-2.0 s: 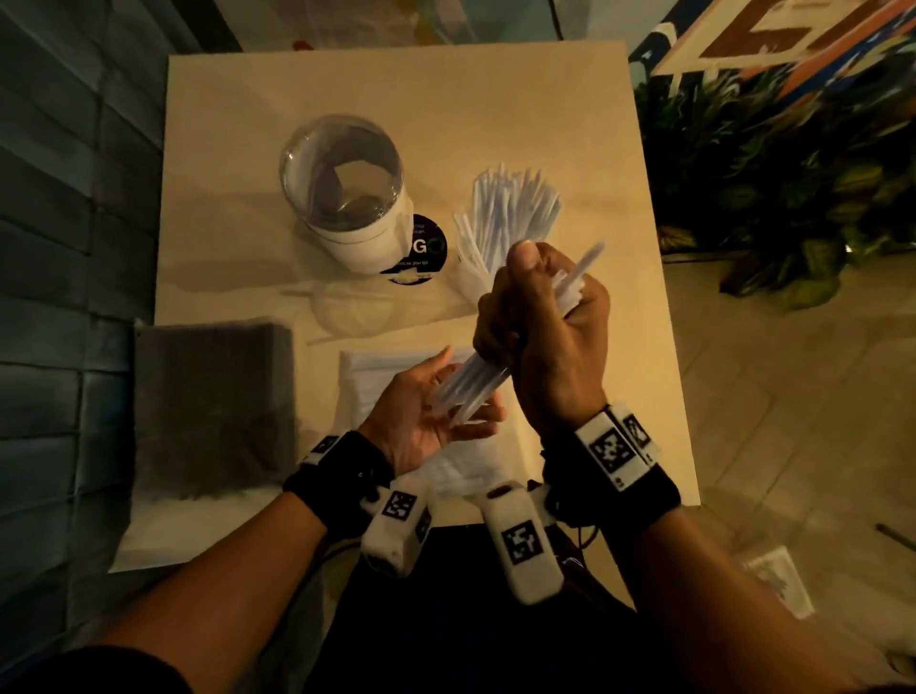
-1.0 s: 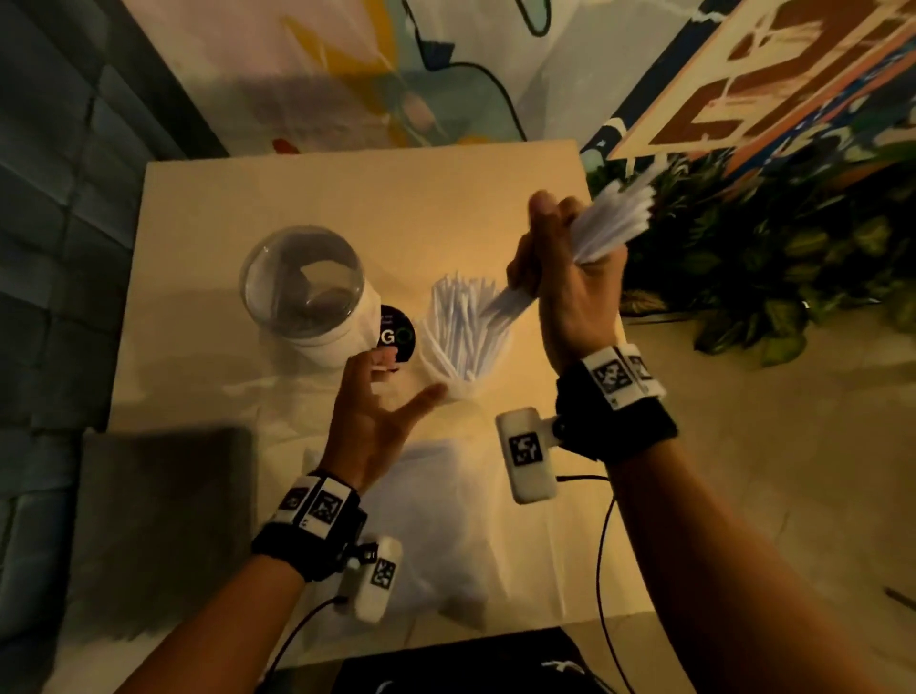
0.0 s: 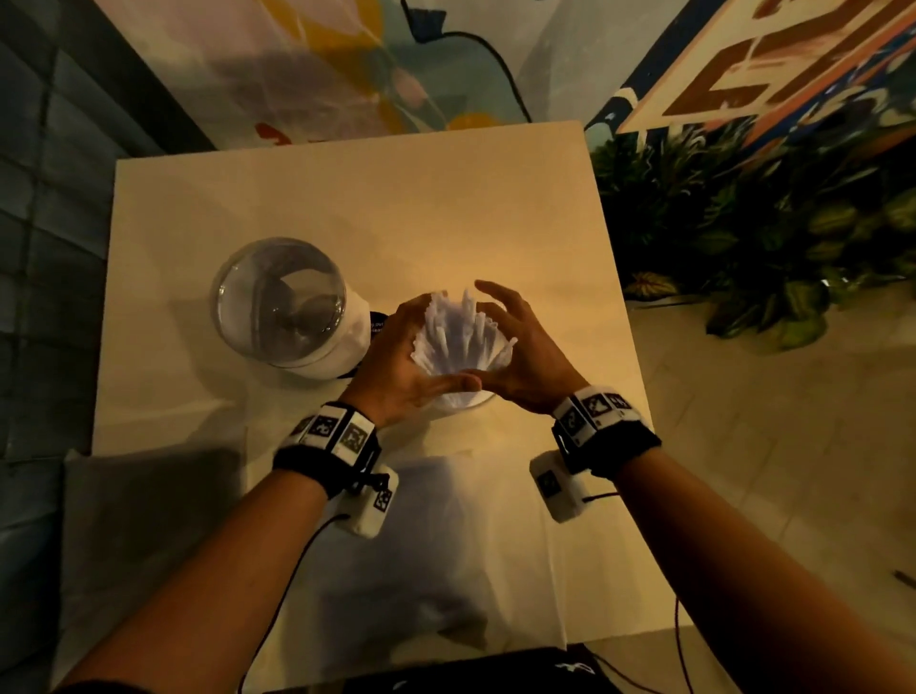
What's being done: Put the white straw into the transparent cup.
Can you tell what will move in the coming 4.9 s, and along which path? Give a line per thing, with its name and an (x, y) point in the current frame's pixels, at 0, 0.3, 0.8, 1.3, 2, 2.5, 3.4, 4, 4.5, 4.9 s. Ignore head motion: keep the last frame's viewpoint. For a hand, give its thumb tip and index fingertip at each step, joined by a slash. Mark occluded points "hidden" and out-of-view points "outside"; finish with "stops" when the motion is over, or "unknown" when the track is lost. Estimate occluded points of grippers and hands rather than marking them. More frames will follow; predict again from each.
bunch of white straws: hidden hidden hidden hidden hidden hidden hidden hidden (517, 498) (574, 515)
clear plastic bag of white straws: (422, 551) (422, 551) (422, 551) (414, 550) stops
left hand: (479, 370)/(445, 301) (474, 348)/(456, 294) (436, 392)/(387, 321) (396, 601)/(375, 488) (388, 581)/(381, 492) stops
right hand: (451, 378)/(462, 307) (443, 363)/(456, 293) (537, 360)/(559, 320) (501, 548)/(504, 535) (479, 513)/(483, 505) (495, 512)/(499, 499) (498, 493)/(492, 500) (518, 469)/(489, 487) (567, 457)/(550, 502) (618, 440)/(613, 491)

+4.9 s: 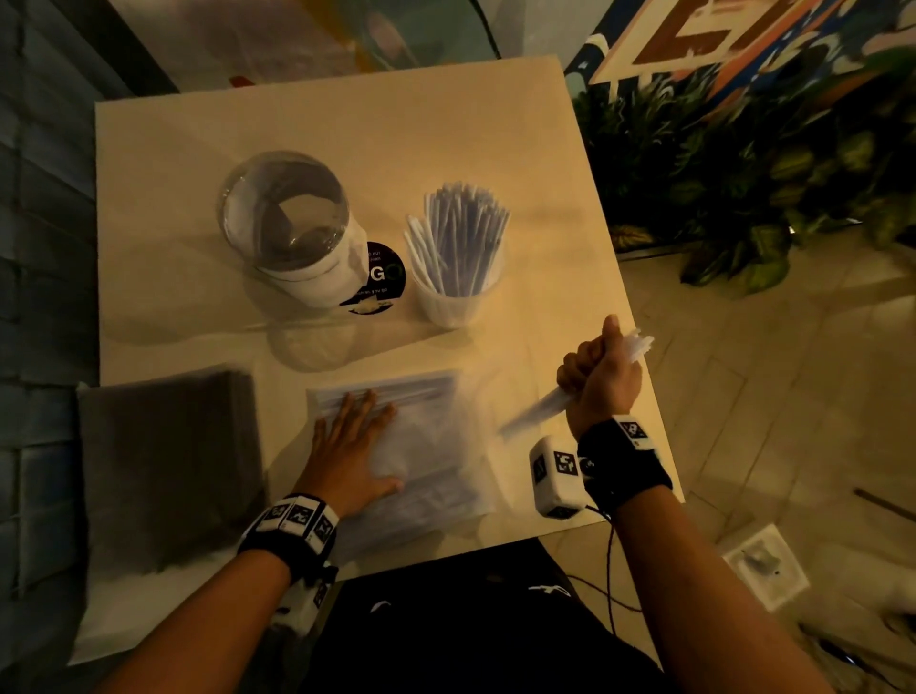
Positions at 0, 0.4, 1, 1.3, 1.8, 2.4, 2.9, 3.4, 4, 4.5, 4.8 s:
bunch of white straws: (572, 391) (665, 325) (504, 364) (520, 322) (482, 204) hidden hidden hidden hidden hidden hidden
left hand: (404, 479)/(388, 400) (435, 419)/(420, 385) (454, 370)/(487, 395) (462, 373)/(476, 392) (439, 275)/(397, 266) (474, 268)/(434, 233) (476, 231)/(452, 196) (460, 242)/(431, 202) (413, 456)/(382, 376) (402, 480)/(384, 392) (402, 482)/(384, 396)
right hand: (608, 321)/(606, 361) (718, 228)/(708, 304) (483, 299)/(475, 334) (473, 277)/(484, 333) (457, 152)/(465, 199) (499, 267)/(515, 211) (445, 255)/(448, 213) (462, 246)/(483, 189) (554, 380)/(551, 383) (475, 429)/(474, 403) unknown

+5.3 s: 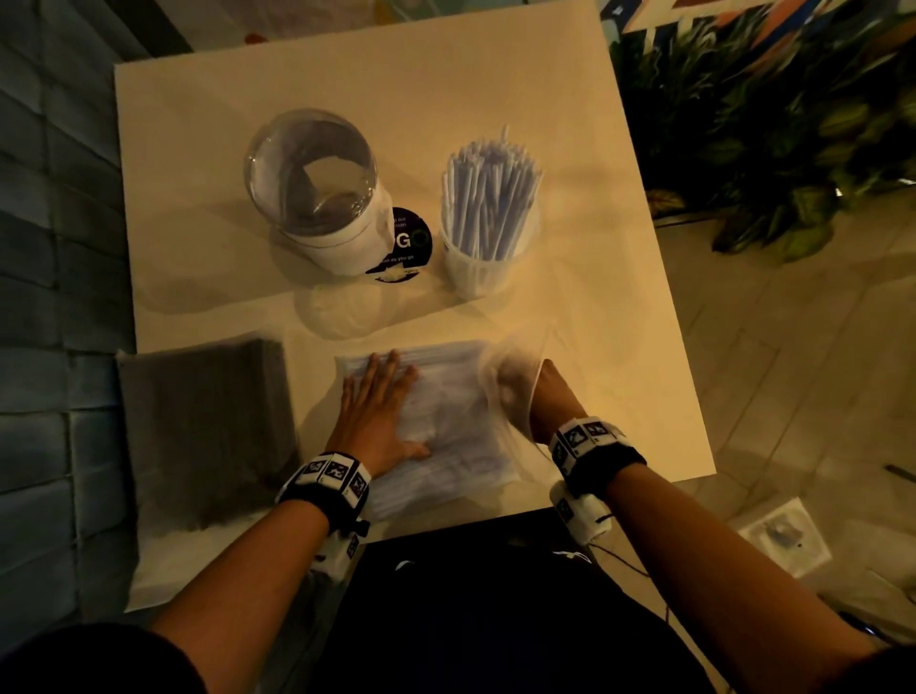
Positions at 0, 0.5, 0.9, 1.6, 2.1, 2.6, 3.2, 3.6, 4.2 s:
bunch of white straws: hidden hidden hidden hidden hidden (637, 363) (644, 331) (609, 328) (500, 340)
clear plastic bag of white straws: (441, 424) (440, 426) (441, 424) (444, 420) (447, 418) (446, 417) (444, 407) (457, 427) (461, 425)
left hand: (429, 450)/(412, 365) (431, 449)/(412, 364) (432, 446)/(413, 362) (432, 441)/(412, 358) (429, 441)/(409, 356) (435, 429)/(407, 352) (491, 379)/(460, 314) (517, 417)/(494, 340) (450, 265)/(499, 261)
right hand: (498, 391)/(494, 382) (497, 393)/(484, 374) (483, 383)/(488, 383) (498, 388)/(493, 385) (548, 384)/(562, 389) (640, 375)/(664, 405) (646, 348)/(670, 380) (600, 347)/(632, 382) (483, 350)/(526, 380)

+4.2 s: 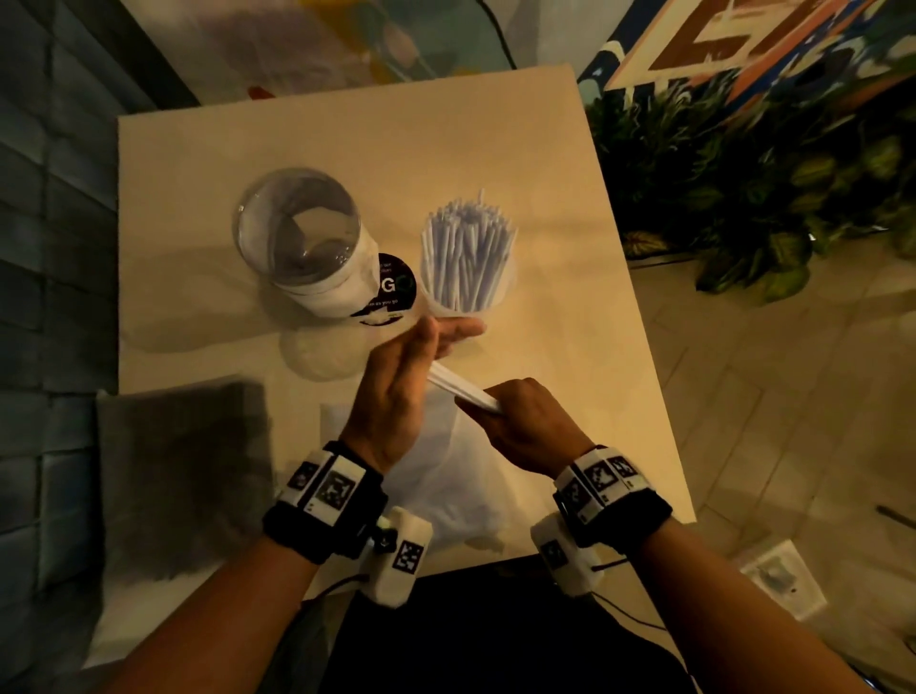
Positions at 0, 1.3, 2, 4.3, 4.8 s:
bunch of white straws: (472, 392) (476, 226) hidden hidden hidden
left hand: (421, 323)/(470, 317) (461, 292)/(411, 265) (462, 251)/(446, 214) (401, 496)/(386, 402) (403, 497)/(386, 403)
right hand: (457, 400)/(499, 430) (466, 175)/(478, 201) (459, 263)/(465, 232) unknown

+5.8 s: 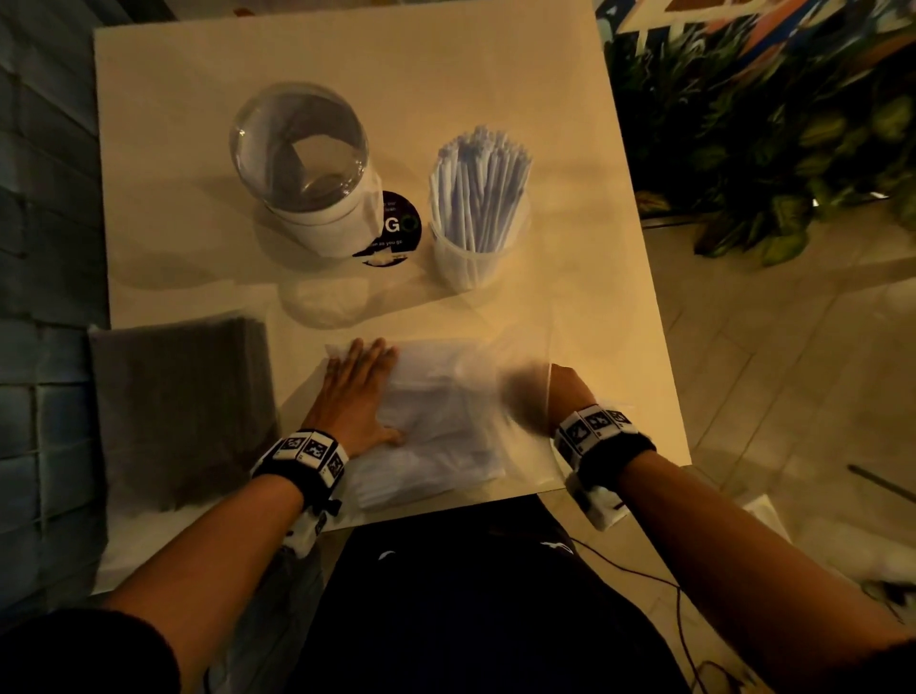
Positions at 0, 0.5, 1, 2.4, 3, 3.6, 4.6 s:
bunch of white straws: hidden (620, 376) (700, 240) (469, 312) (560, 154) hidden hidden
left hand: (408, 435)/(390, 344) (404, 435)/(385, 345) (427, 402)/(395, 332) (443, 350)/(453, 363) (442, 271)/(449, 294) (489, 224)/(429, 176) (475, 182)/(458, 155)
right hand: (510, 389)/(518, 391) (615, 386)/(628, 412) (635, 262)/(637, 309) (502, 205)/(444, 281) (668, 1)/(604, 130) (538, 56)/(516, 105) (484, 186)/(486, 148)

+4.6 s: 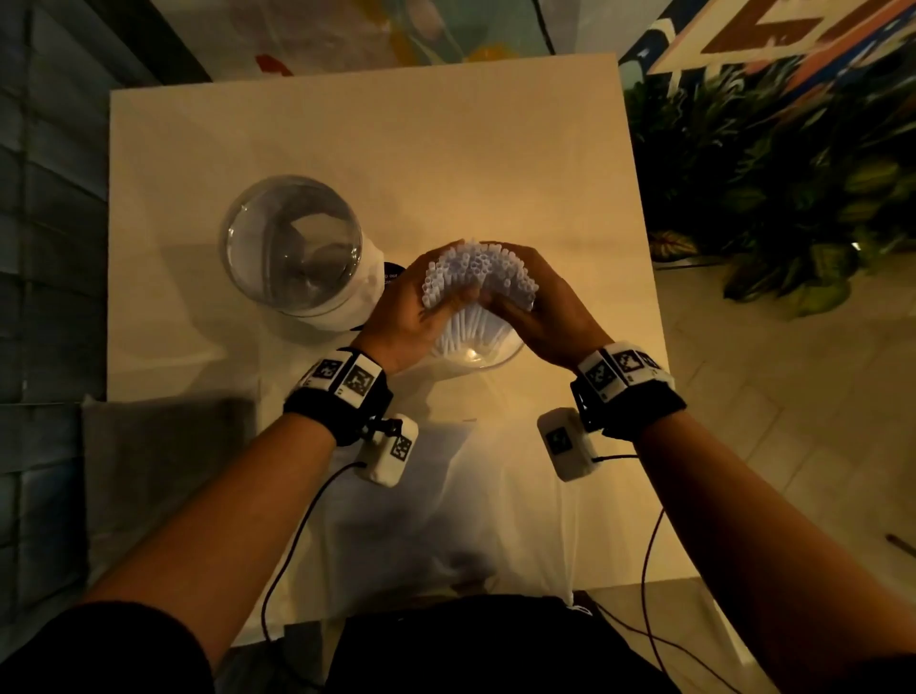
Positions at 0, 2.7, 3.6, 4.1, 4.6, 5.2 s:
bunch of white straws: hidden hidden (695, 407) (494, 398) (459, 424) (465, 439)
clear plastic bag of white straws: (437, 515) (430, 511) (433, 517) (403, 550) stops
left hand: (473, 289)/(458, 251) (403, 518)/(383, 425) (425, 494)/(391, 411) (416, 433)/(467, 433) (429, 452)/(460, 449) (438, 453)/(464, 461)
right hand: (482, 294)/(488, 250) (507, 478)/(517, 471) (634, 431)/(636, 476) (385, 451)/(411, 496) (383, 438)/(403, 476) (399, 432)/(429, 463)

